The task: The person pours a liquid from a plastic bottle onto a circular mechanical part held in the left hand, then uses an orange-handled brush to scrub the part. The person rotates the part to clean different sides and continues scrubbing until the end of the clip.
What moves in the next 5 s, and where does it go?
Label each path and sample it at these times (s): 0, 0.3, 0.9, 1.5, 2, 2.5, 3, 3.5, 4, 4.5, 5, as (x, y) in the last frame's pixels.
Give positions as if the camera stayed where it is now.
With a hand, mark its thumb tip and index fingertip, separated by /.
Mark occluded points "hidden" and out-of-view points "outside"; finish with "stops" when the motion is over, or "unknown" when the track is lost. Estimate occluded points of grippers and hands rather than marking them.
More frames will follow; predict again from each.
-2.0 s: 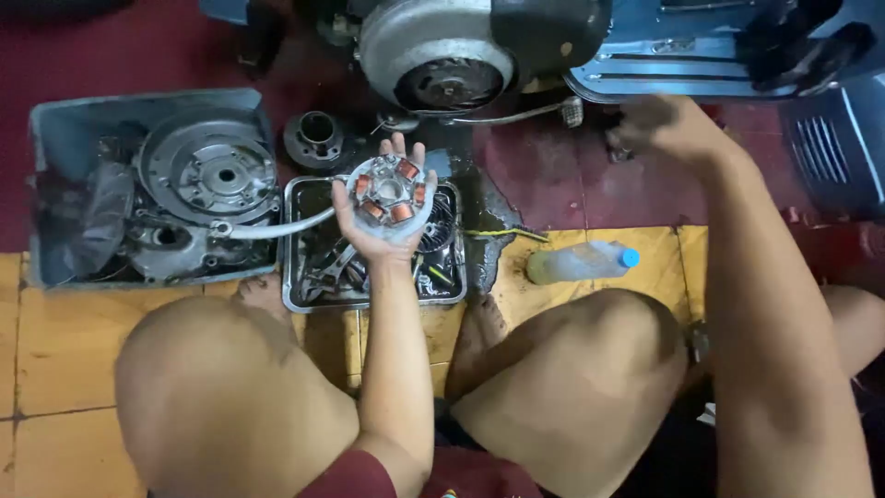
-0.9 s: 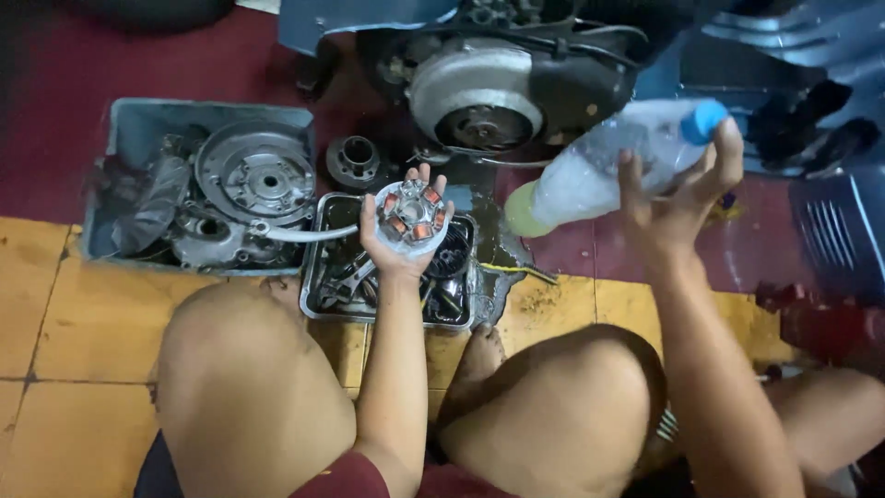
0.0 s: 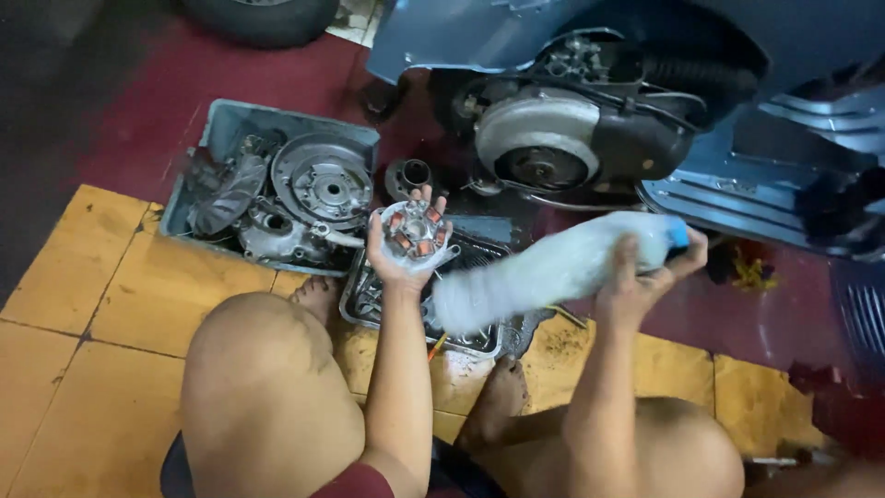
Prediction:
round stator plate with copper coils: (413, 232) (407, 235) (414, 237) (412, 234) (415, 238) (419, 241) (438, 236) (468, 239) (472, 242) (477, 243) (477, 250)
plastic bottle with blue cap: (560, 271) (589, 271) (561, 282) (617, 328) (730, 249) (645, 260) (607, 233) (582, 290) (567, 285) (569, 291) (561, 278)
left hand: (372, 213)/(415, 190) (364, 219)/(408, 194) (372, 220)/(416, 195) (369, 217)/(415, 193) (375, 221)/(418, 197) (381, 223)/(422, 195) (398, 216)/(443, 191) (430, 215)/(477, 194) (439, 220)/(483, 200) (447, 222)/(486, 203) (453, 218)/(498, 204)
right hand: (622, 232)/(683, 231) (666, 240)/(713, 242) (582, 249)/(641, 225) (643, 240)/(717, 236) (723, 256)/(733, 247) (677, 244)/(727, 262) (628, 192)/(638, 191) (543, 279)/(543, 247) (530, 278)/(538, 247) (510, 290)/(522, 260) (507, 259)/(526, 235)

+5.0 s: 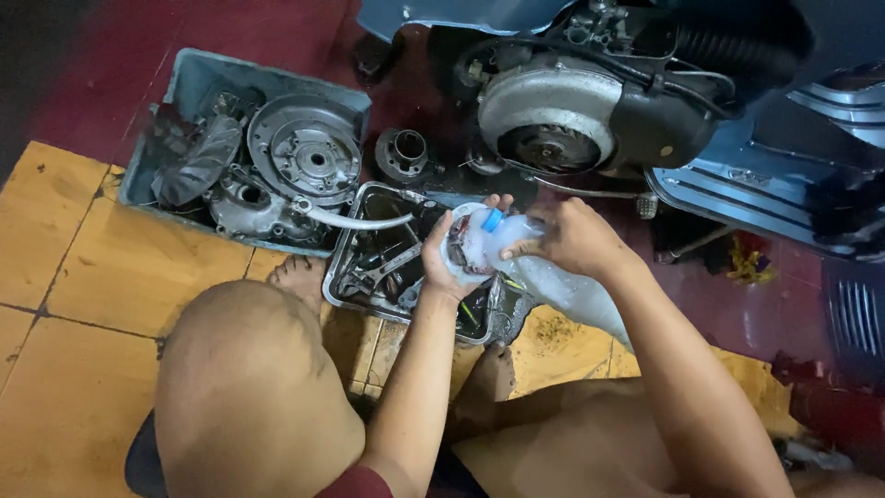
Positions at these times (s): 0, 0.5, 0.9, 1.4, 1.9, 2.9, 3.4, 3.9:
round stator plate with copper coils: (469, 242) (466, 235) (468, 237) (457, 235) (452, 229) (454, 226) (455, 230) (473, 243)
plastic bottle with blue cap: (560, 281) (592, 294) (577, 308) (557, 289) (556, 289) (554, 301) (554, 303) (562, 296)
left hand: (444, 206)/(494, 191) (427, 209)/(477, 186) (435, 214)/(479, 192) (422, 208)/(470, 186) (413, 205)/(458, 180) (416, 203)/(458, 178) (424, 208)/(462, 185) (444, 213)/(491, 199)
right hand: (501, 255)/(523, 227) (522, 265)/(544, 244) (493, 285)/(519, 263) (506, 275)/(516, 241) (508, 284)/(512, 249) (500, 285)/(515, 260) (497, 284)/(523, 265) (503, 267)/(533, 258)

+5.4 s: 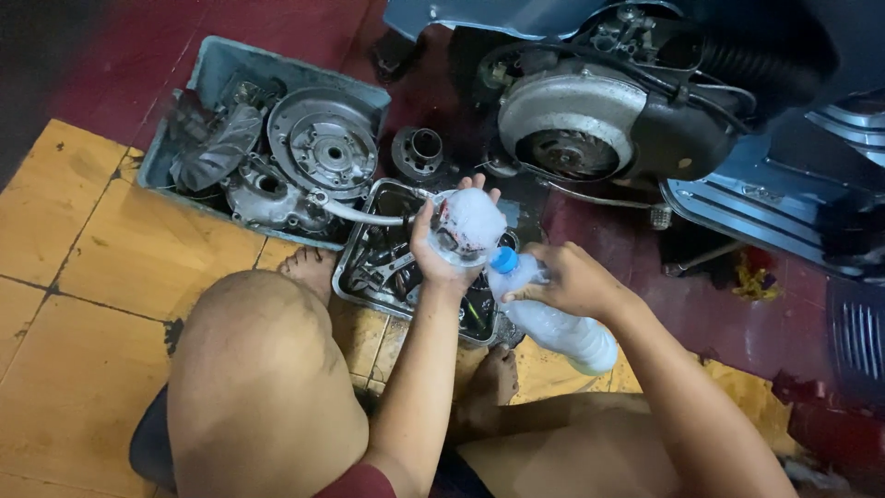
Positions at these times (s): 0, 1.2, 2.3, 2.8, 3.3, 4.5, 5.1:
round stator plate with copper coils: (465, 227) (481, 232) (469, 232) (466, 230) (467, 229) (481, 232) (502, 243)
plastic bottle with blue cap: (556, 313) (570, 306) (602, 297) (562, 295) (566, 315) (599, 298) (633, 337)
left hand: (427, 202)/(462, 179) (448, 210)/(480, 187) (427, 207)/(475, 182) (422, 207)/(467, 181) (424, 211)/(461, 180) (439, 210)/(477, 183) (459, 219)/(503, 198)
right hand: (506, 295)/(517, 269) (523, 276)/(547, 274) (535, 283)/(556, 276) (522, 296)/(547, 282) (520, 291)/(543, 283) (562, 285)/(574, 282) (621, 363)/(639, 357)

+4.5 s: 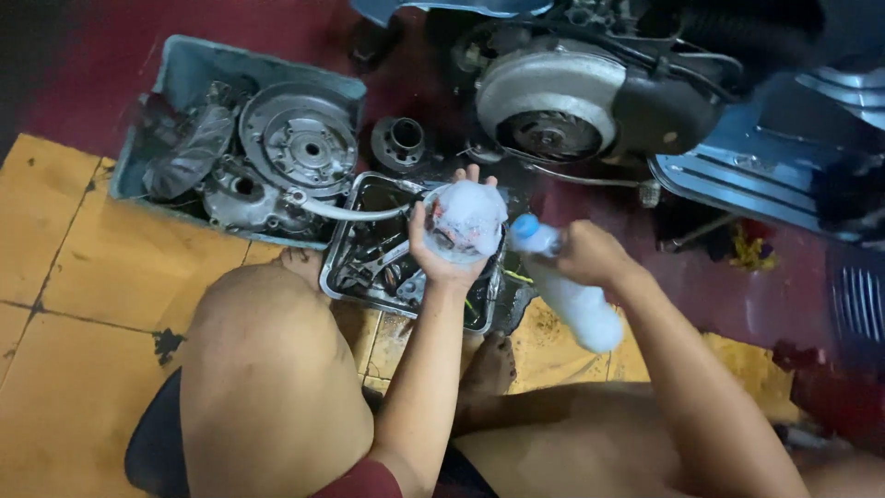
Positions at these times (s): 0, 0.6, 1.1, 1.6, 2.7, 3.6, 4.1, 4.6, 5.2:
round stator plate with copper coils: (462, 220) (483, 231) (452, 214) (435, 216) (465, 230) (467, 223) (471, 227) (480, 234) (480, 233)
plastic bottle with blue cap: (570, 286) (629, 317) (644, 317) stops
orange-handled brush: hidden hidden hidden hidden (569, 235) (538, 257) (551, 239) (555, 244) (556, 229)
left hand: (417, 201)/(455, 170) (437, 208)/(481, 184) (407, 193)/(455, 167) (373, 193)/(431, 163) (420, 199)/(487, 174) (425, 197)/(479, 171) (435, 202)/(484, 177) (444, 205)/(502, 184) (442, 203)/(498, 183)
right hand: (551, 269)/(563, 265) (617, 342)/(635, 335) (650, 322)/(642, 268) (451, 311)/(450, 299) (587, 234)/(564, 227) (532, 253)/(526, 259) (553, 238)/(540, 239) (552, 242)/(542, 240) (554, 235)/(542, 227)

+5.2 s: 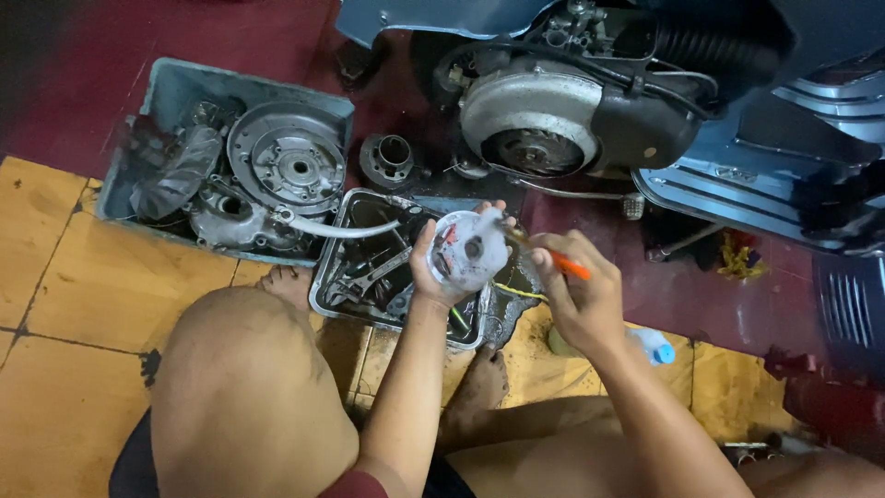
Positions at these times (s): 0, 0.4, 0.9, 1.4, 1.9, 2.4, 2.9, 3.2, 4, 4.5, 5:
orange-handled brush: (539, 249) (527, 263) (534, 255) (533, 258) (531, 264) (537, 270) (516, 283) (529, 266) (526, 271) (526, 265) (527, 259)
right hand: (537, 255)/(525, 247) (521, 263)/(510, 257) (529, 261)/(525, 254) (530, 260)/(524, 253) (520, 267)/(514, 260) (531, 267)/(528, 267) (513, 280)/(511, 280) (524, 268)/(518, 260) (517, 270)/(513, 264) (520, 266)/(518, 258) (522, 262)/(517, 258)

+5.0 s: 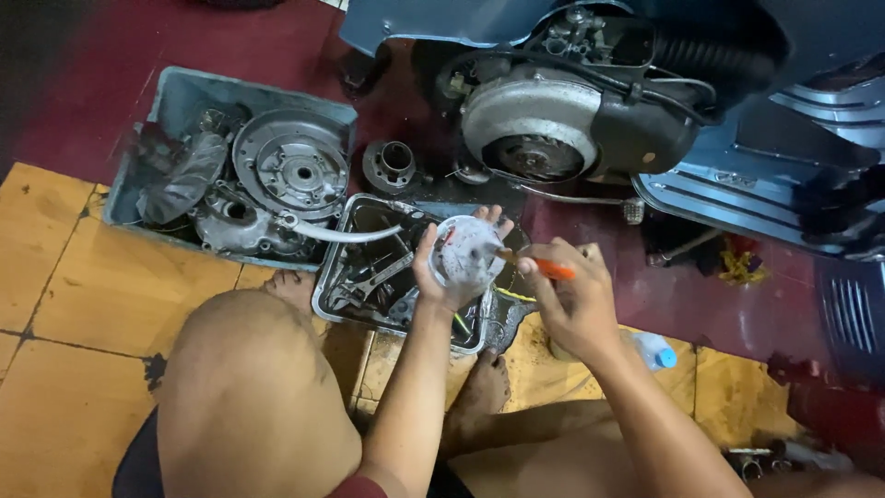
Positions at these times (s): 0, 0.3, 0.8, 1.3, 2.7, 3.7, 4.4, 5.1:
orange-handled brush: (528, 261) (525, 268) (526, 268) (525, 278) (501, 290) (561, 229) (536, 271) (535, 255)
right hand: (523, 265)/(519, 260) (518, 271)/(514, 264) (517, 271)/(511, 264) (515, 281)/(508, 278) (494, 293)/(495, 289) (567, 224)/(552, 224) (527, 279)/(536, 283) (526, 255)/(521, 254)

